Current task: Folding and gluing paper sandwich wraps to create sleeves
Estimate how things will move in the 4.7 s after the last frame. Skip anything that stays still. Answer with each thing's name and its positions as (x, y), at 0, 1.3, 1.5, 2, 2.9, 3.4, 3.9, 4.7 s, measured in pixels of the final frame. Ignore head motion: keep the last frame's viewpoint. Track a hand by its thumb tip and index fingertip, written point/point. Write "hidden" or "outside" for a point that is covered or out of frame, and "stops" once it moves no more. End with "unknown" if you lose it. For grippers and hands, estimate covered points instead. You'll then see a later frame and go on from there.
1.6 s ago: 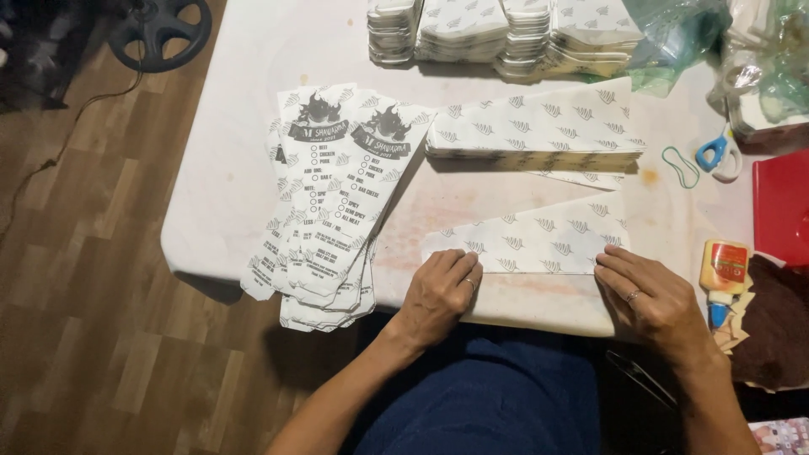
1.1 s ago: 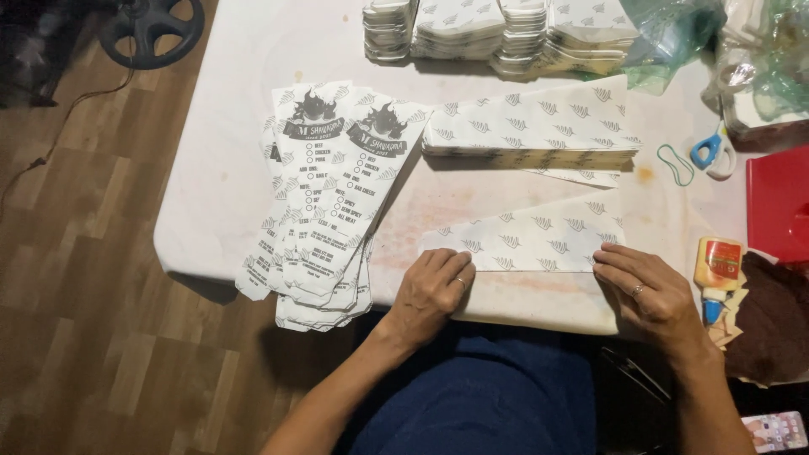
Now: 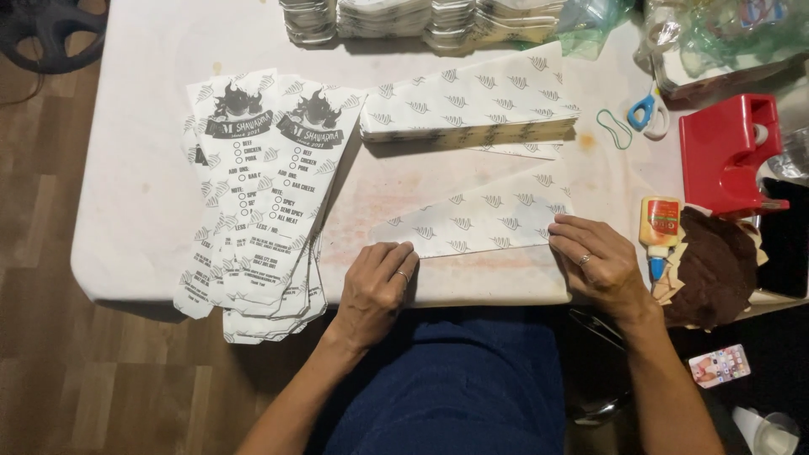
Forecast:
printed white paper sleeve: (478, 222) (477, 217) (472, 220) (472, 220) (470, 224) (481, 219) (481, 216) (294, 174)
left hand: (413, 257)/(415, 256) (442, 255)/(443, 254) (448, 259)/(450, 252) (466, 273)/(467, 251) (401, 252)/(400, 216) (453, 252)/(446, 206) (493, 308)/(468, 220) (280, 208)/(243, 173)
right hand: (550, 237)/(548, 243) (539, 239)/(538, 244) (536, 237)/(535, 240) (493, 241)/(490, 195) (518, 248)/(526, 171) (453, 288)/(463, 198) (488, 305)/(511, 214) (496, 137)/(497, 94)

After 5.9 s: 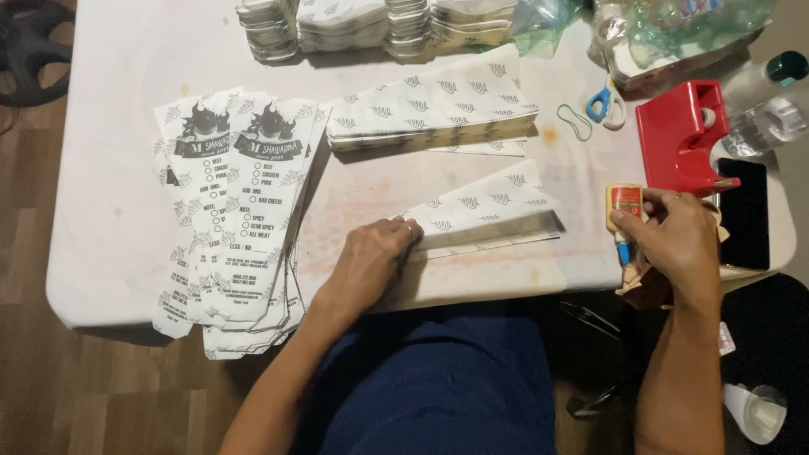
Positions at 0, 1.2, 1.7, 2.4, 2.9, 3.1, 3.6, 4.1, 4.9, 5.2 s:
printed white paper sleeve: (468, 212) (469, 210) (457, 216) (455, 220) (451, 220) (450, 220) (449, 220) (451, 221) (457, 225) (447, 224)
yellow glue bottle with blue nozzle: (624, 216) (617, 224) (508, 239) (561, 214) (605, 217) stops
left hand: (415, 242)/(417, 234) (408, 218)/(404, 212) (406, 209)/(403, 209) (418, 253)/(416, 240) (400, 260)/(402, 263) (399, 261)/(400, 261) (399, 260)/(401, 261) (411, 265)/(418, 260) (437, 229)/(429, 201) (377, 259)/(358, 226)
right hand: (613, 218)/(644, 192) (607, 223)/(639, 206) (511, 244)/(532, 224) (549, 216)/(569, 193) (542, 237)/(529, 231) (530, 240)/(524, 242) (527, 240)/(524, 243) (495, 242)/(496, 241) (483, 250)/(482, 180) (497, 242)/(504, 171)

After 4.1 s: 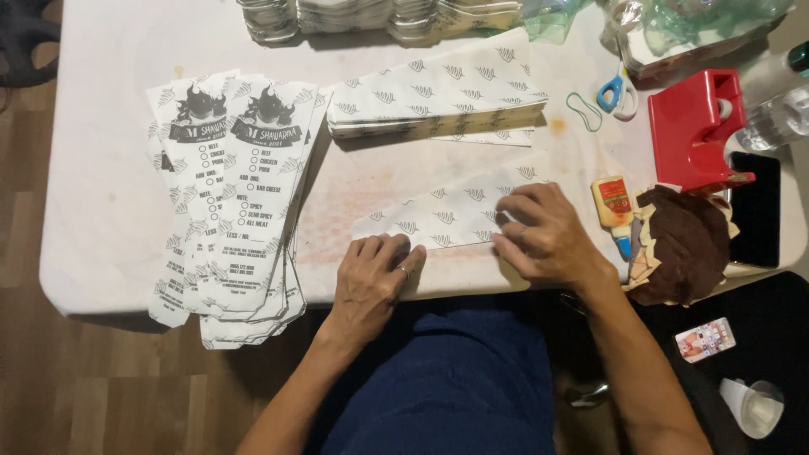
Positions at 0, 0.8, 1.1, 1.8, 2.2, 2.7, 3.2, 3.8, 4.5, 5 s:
printed white paper sleeve: (455, 212) (461, 216) (451, 215) (458, 213) (464, 245) (244, 186) (233, 196) stops
printed white paper sleeve: (439, 83) (439, 83) (439, 83) (439, 83) (439, 83) (437, 100) (465, 209) (475, 206) (474, 207) (468, 208)
yellow glue bottle with blue nozzle: (614, 210) (614, 210) (614, 210) (614, 210) (614, 210) (614, 210) (615, 207) (547, 225) (627, 228) (502, 234)
left hand: (413, 257)/(420, 252) (440, 220)/(432, 191) (378, 250)/(359, 215) (465, 295)/(434, 215) (435, 296)/(428, 249) (226, 224)/(199, 202) (418, 242)/(413, 228) (409, 215)/(405, 212) (409, 213)/(406, 210) (406, 203)/(403, 206)
right hand: (499, 234)/(500, 233) (487, 242)/(487, 170) (502, 234)/(510, 161) (487, 275)/(514, 184) (512, 211)/(552, 146) (479, 143)/(463, 110) (610, 197)/(620, 173) (552, 229)/(580, 205) (627, 223)/(656, 206) (505, 235)/(525, 219)

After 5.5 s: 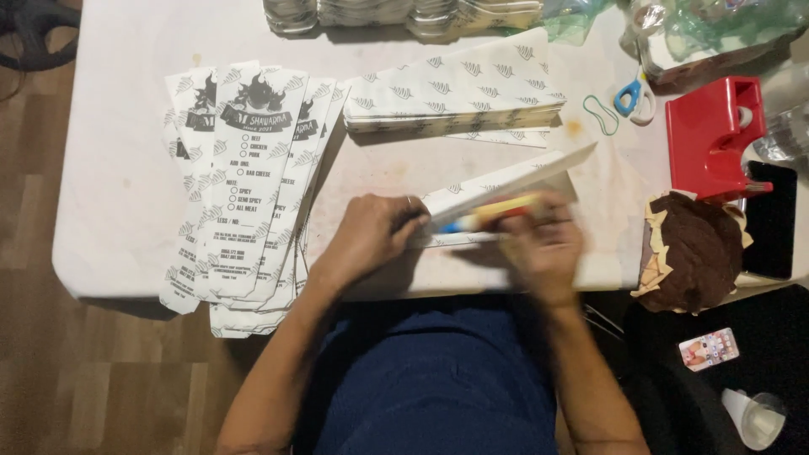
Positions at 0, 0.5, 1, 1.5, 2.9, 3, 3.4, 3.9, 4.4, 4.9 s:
printed white paper sleeve: (478, 202) (473, 206) (467, 206) (474, 210) (471, 210) (471, 212) (469, 211) (475, 248) (436, 244) (254, 190)
printed white paper sleeve: (456, 80) (456, 80) (456, 80) (456, 80) (456, 80) (456, 80) (456, 80) (456, 80) (455, 90) (476, 206)
yellow glue bottle with blue nozzle: (496, 215) (637, 206) (637, 206) (637, 206) (637, 206) (637, 206) (637, 206) (637, 206) (637, 206) (622, 194)
left hand: (420, 223)/(423, 218) (421, 240)/(423, 237) (417, 235)/(420, 237) (444, 262)/(447, 242) (468, 260)/(444, 195) (477, 273)/(443, 198) (475, 307)/(451, 211) (414, 269)/(403, 271) (390, 261)/(399, 235) (292, 198)/(288, 169)
right hand: (493, 223)/(513, 207) (584, 211)/(582, 202) (541, 234)/(537, 234) (520, 233)/(525, 188) (470, 269)/(483, 176) (491, 245)/(514, 166) (500, 311)/(521, 220) (546, 125)/(554, 88) (490, 139)/(481, 106) (591, 206)/(597, 183)

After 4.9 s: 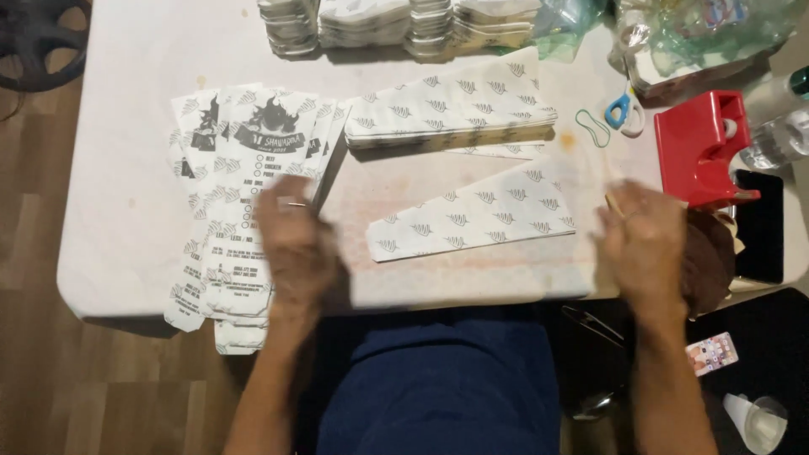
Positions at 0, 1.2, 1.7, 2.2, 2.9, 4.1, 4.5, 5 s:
yellow glue bottle with blue nozzle: (617, 205) (610, 231) (616, 230) (448, 246) (630, 210) (641, 218) stops
left hand: (297, 213)/(293, 186) (421, 226)/(418, 221) (420, 215)/(415, 214) (414, 203)/(410, 211) (428, 249)/(428, 254) (452, 277)/(452, 253) (424, 268)/(410, 261) (438, 239)/(436, 202)
right hand: (587, 216)/(592, 193) (586, 231)/(608, 219) (603, 224)/(626, 216) (445, 248)/(458, 232) (620, 209)/(651, 181) (506, 232)/(508, 219) (525, 244)/(536, 166) (532, 245)/(539, 161)

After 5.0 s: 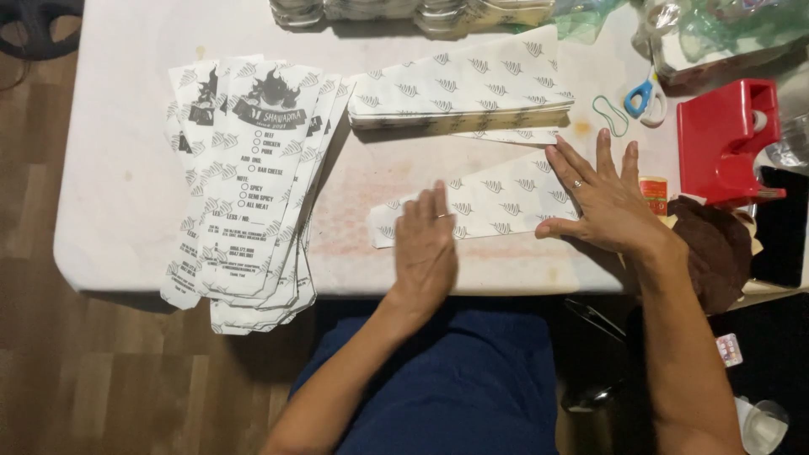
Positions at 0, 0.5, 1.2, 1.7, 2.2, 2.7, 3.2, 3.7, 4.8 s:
printed white paper sleeve: (480, 206) (478, 206) (480, 210) (422, 229) (249, 174) stops
printed white paper sleeve: (464, 78) (464, 78) (464, 78) (462, 86) (476, 204) (486, 202) (488, 203) (490, 201) (490, 186)
yellow glue bottle with blue nozzle: (654, 202) (654, 202) (654, 202) (654, 202) (654, 202) (647, 210) (574, 231) (660, 238) (425, 230)
left hand: (439, 223)/(439, 185) (420, 245)/(412, 195) (480, 309)/(463, 217) (370, 271)/(374, 246) (283, 194)/(271, 168) (436, 231)/(438, 219) (423, 205)/(425, 198) (425, 198)/(423, 194) (417, 188)/(417, 193)
right hand: (536, 233)/(548, 147) (482, 254)/(508, 164) (525, 266)/(572, 192) (521, 117)/(522, 82) (527, 226)/(515, 196) (625, 208)/(659, 205) (557, 234)/(580, 212) (644, 232)/(671, 224) (422, 234)/(435, 215)

